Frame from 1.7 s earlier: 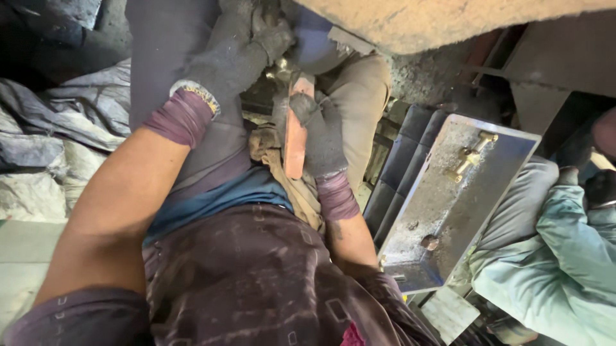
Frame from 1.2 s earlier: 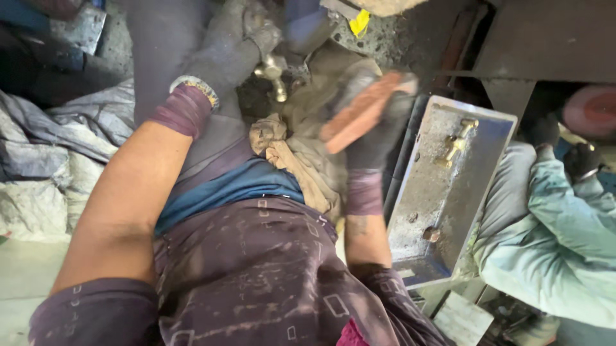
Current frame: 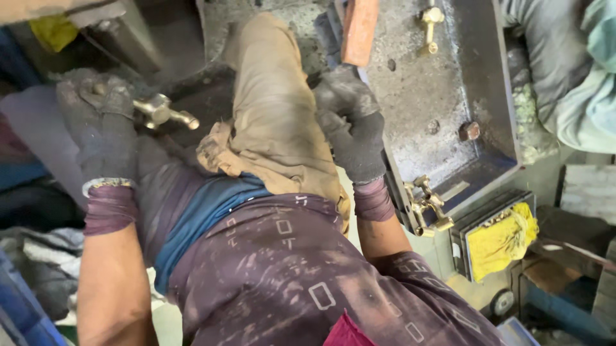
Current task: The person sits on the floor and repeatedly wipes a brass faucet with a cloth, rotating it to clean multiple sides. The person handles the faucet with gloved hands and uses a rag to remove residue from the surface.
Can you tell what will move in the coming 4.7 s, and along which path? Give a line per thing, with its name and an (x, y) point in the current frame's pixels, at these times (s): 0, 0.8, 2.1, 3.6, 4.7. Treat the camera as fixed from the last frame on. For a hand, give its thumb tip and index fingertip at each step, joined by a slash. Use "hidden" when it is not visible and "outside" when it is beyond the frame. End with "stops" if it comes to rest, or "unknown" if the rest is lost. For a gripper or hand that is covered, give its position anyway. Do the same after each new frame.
brass faucet body: (157, 111) (196, 137) (165, 84) (161, 73) (237, 158)
left hand: (124, 86)/(91, 72) (180, 159)/(121, 133) (115, 20)/(116, 21) (143, 75)/(143, 69) (203, 203)/(179, 173)
right hand: (325, 108)/(328, 79) (222, 165)/(212, 143) (173, 118)/(171, 117) (190, 119)/(186, 102) (287, 117)/(265, 120)

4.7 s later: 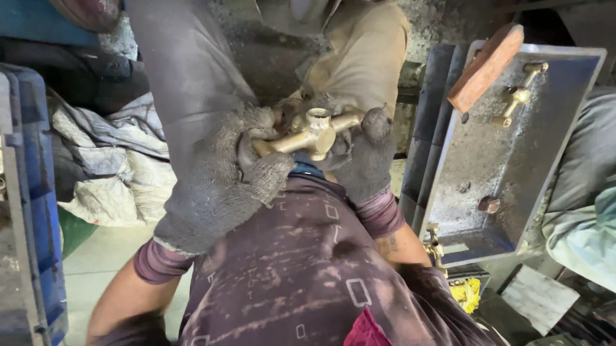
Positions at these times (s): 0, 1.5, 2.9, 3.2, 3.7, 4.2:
brass faucet body: (317, 134) (283, 50) (285, 27) (345, 109) (361, 178) (361, 192)
left hand: (281, 160)/(272, 121) (285, 65)/(288, 57) (285, 72)/(292, 63) (313, 142)/(311, 137) (314, 181)/(334, 168) (324, 194)/(357, 169)
right hand: (371, 118)/(346, 111) (307, 34)/(313, 27) (294, 22)/(293, 12) (380, 80)/(392, 66) (425, 188)/(423, 163) (402, 214)/(412, 180)

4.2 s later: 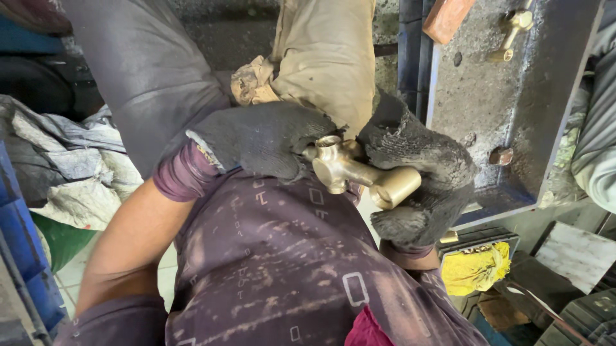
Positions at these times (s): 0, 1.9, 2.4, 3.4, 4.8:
brass faucet body: (332, 165) (238, 1) (317, 111) (321, 150) (299, 145)
left hand: (297, 172)/(333, 140) (232, 44)/(239, 38) (294, 144)/(299, 127) (268, 175)/(270, 146) (271, 208)/(261, 168)
right hand: (368, 187)/(385, 146) outside (393, 90)/(397, 60) (365, 141)/(366, 125) (315, 104)/(322, 101)

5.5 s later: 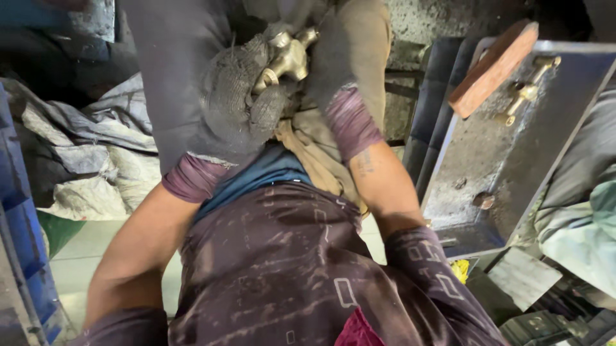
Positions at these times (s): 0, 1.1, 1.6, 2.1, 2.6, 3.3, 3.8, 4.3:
brass faucet body: (290, 58) (285, 38) (271, 37) (265, 38) (287, 97) (268, 45) (274, 52) (281, 49)
left hand: (276, 76)/(261, 35) outside outside/(243, 1) unknown
right hand: (304, 30)/(298, 18) (301, 31)/(277, 47) (283, 46)/(261, 56) (285, 62)/(260, 71) (328, 138)/(335, 112) (307, 58)/(312, 35) (317, 55)/(323, 28) (306, 34)/(317, 32)

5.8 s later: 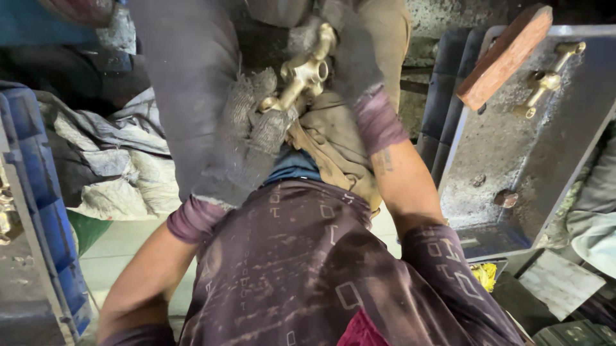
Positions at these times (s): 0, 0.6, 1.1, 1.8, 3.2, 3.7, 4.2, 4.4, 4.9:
brass faucet body: (305, 73) (285, 48) (281, 46) (284, 30) (308, 54) (288, 38) (288, 46) (295, 50) (330, 115)
left hand: (256, 90)/(260, 63) (264, 58)/(257, 31) (242, 58)/(231, 11) (228, 26)/(236, 26) (251, 44)/(236, 5) (241, 10)/outside (243, 20)/outside (242, 21)/outside (291, 137)/(277, 95)
right hand: (332, 14)/(316, 9) (285, 42)/(288, 12) (303, 55)/(301, 34) (324, 25)/(312, 37) (355, 64)/(356, 43) (320, 49)/(318, 35) (321, 31)/(305, 44) (320, 28)/(303, 38) (361, 88)/(344, 88)

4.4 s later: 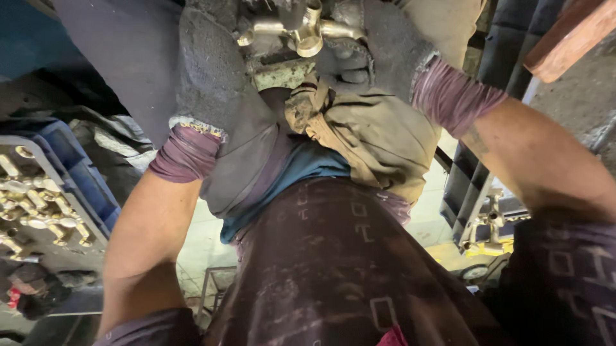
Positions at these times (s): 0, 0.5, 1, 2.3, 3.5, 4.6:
brass faucet body: (307, 32) (353, 132) (388, 212) (303, 15) (308, 27) (361, 159)
left hand: (236, 19)/outside (306, 178)/(282, 132) (382, 304)/(377, 274) outside outside (326, 205)/(333, 174)
right hand: outside/(316, 9) (393, 84)/(371, 83) (368, 175)/(377, 138) outside/(322, 17) (340, 4)/(324, 24) (380, 135)/(387, 126)

